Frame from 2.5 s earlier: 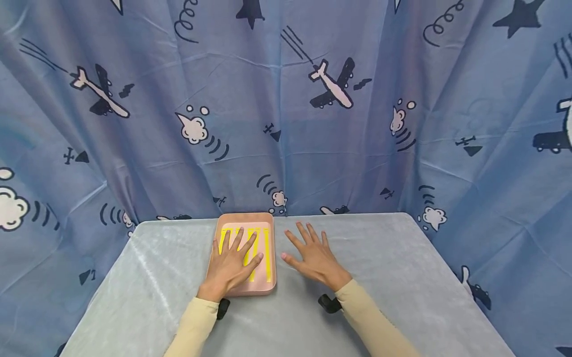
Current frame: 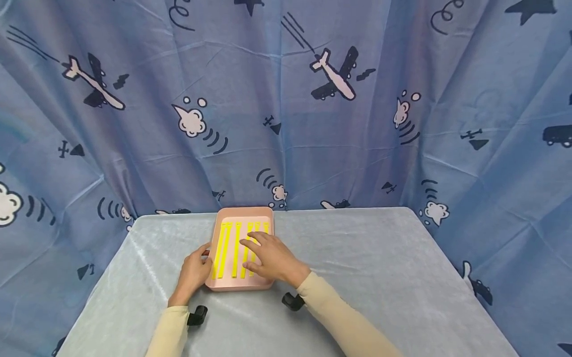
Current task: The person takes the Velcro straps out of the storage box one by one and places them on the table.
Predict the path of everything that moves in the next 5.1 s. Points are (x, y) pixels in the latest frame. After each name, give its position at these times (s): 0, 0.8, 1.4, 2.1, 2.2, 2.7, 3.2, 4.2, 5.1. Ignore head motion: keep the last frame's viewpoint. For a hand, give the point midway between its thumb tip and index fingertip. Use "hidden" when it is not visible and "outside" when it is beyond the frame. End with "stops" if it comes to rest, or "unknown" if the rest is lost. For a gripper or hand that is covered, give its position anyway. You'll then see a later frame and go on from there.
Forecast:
right hand: (253, 252) (243, 249) (234, 248) (232, 249) (230, 249) (231, 250) (228, 250) (230, 257) (237, 258)

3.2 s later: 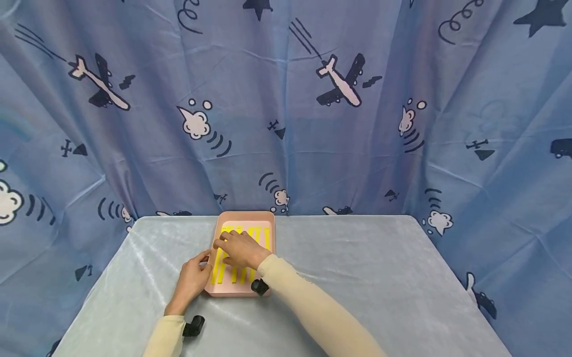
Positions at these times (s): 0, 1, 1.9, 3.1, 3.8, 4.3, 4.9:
right hand: (229, 254) (230, 261) (237, 263) (230, 263) (228, 262) (232, 255) (232, 249)

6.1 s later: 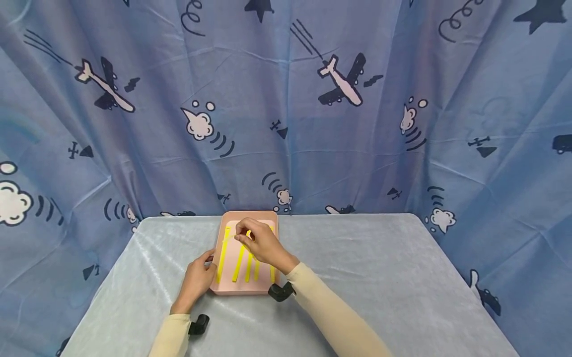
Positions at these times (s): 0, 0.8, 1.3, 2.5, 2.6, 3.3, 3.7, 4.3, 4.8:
yellow Velcro strap: (240, 241) (255, 247) (271, 248) (289, 251) (288, 252) (286, 252) (285, 249) (287, 254) (287, 254)
right hand: (247, 236) (266, 228) (281, 229) (302, 235) (301, 237) (299, 239) (298, 240) (300, 239) (294, 236)

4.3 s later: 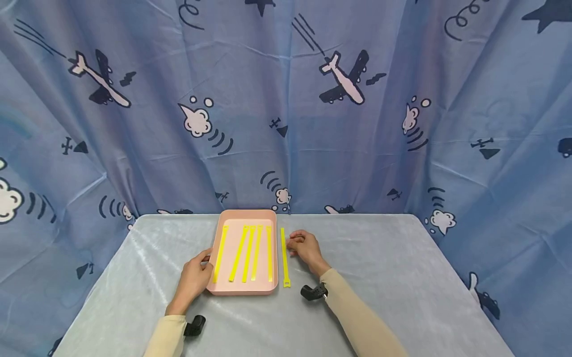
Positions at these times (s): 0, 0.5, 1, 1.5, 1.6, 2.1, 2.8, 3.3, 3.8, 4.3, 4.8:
right hand: (298, 239) (293, 237) (289, 231) (277, 225) (275, 225) (262, 232) (244, 244) (232, 255) (233, 264) stops

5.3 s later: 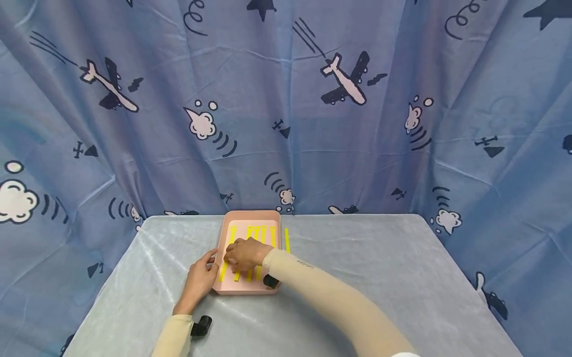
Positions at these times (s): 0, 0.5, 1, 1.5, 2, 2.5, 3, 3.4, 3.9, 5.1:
yellow Velcro strap: (228, 254) (230, 253) (230, 253) (230, 254) (230, 252) (230, 246) (233, 238) (239, 238) (251, 236) (290, 246)
right hand: (238, 265) (238, 262) (239, 261) (238, 259) (237, 254) (240, 246) (243, 241) (248, 239) (260, 237) (299, 228)

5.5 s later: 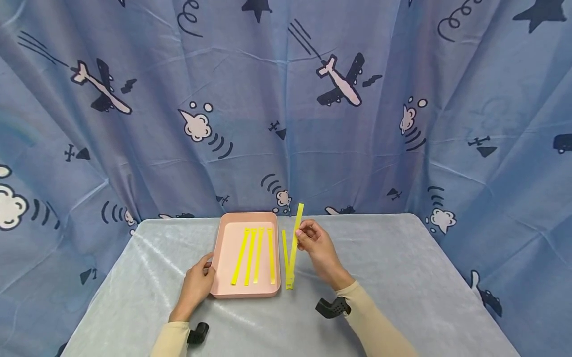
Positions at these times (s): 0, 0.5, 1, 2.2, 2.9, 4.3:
yellow Velcro strap: (295, 245) (304, 250) (306, 253) (299, 255) (300, 257) (300, 260)
right hand: (307, 230) (312, 233) (313, 237) (309, 240) (310, 243) (307, 237)

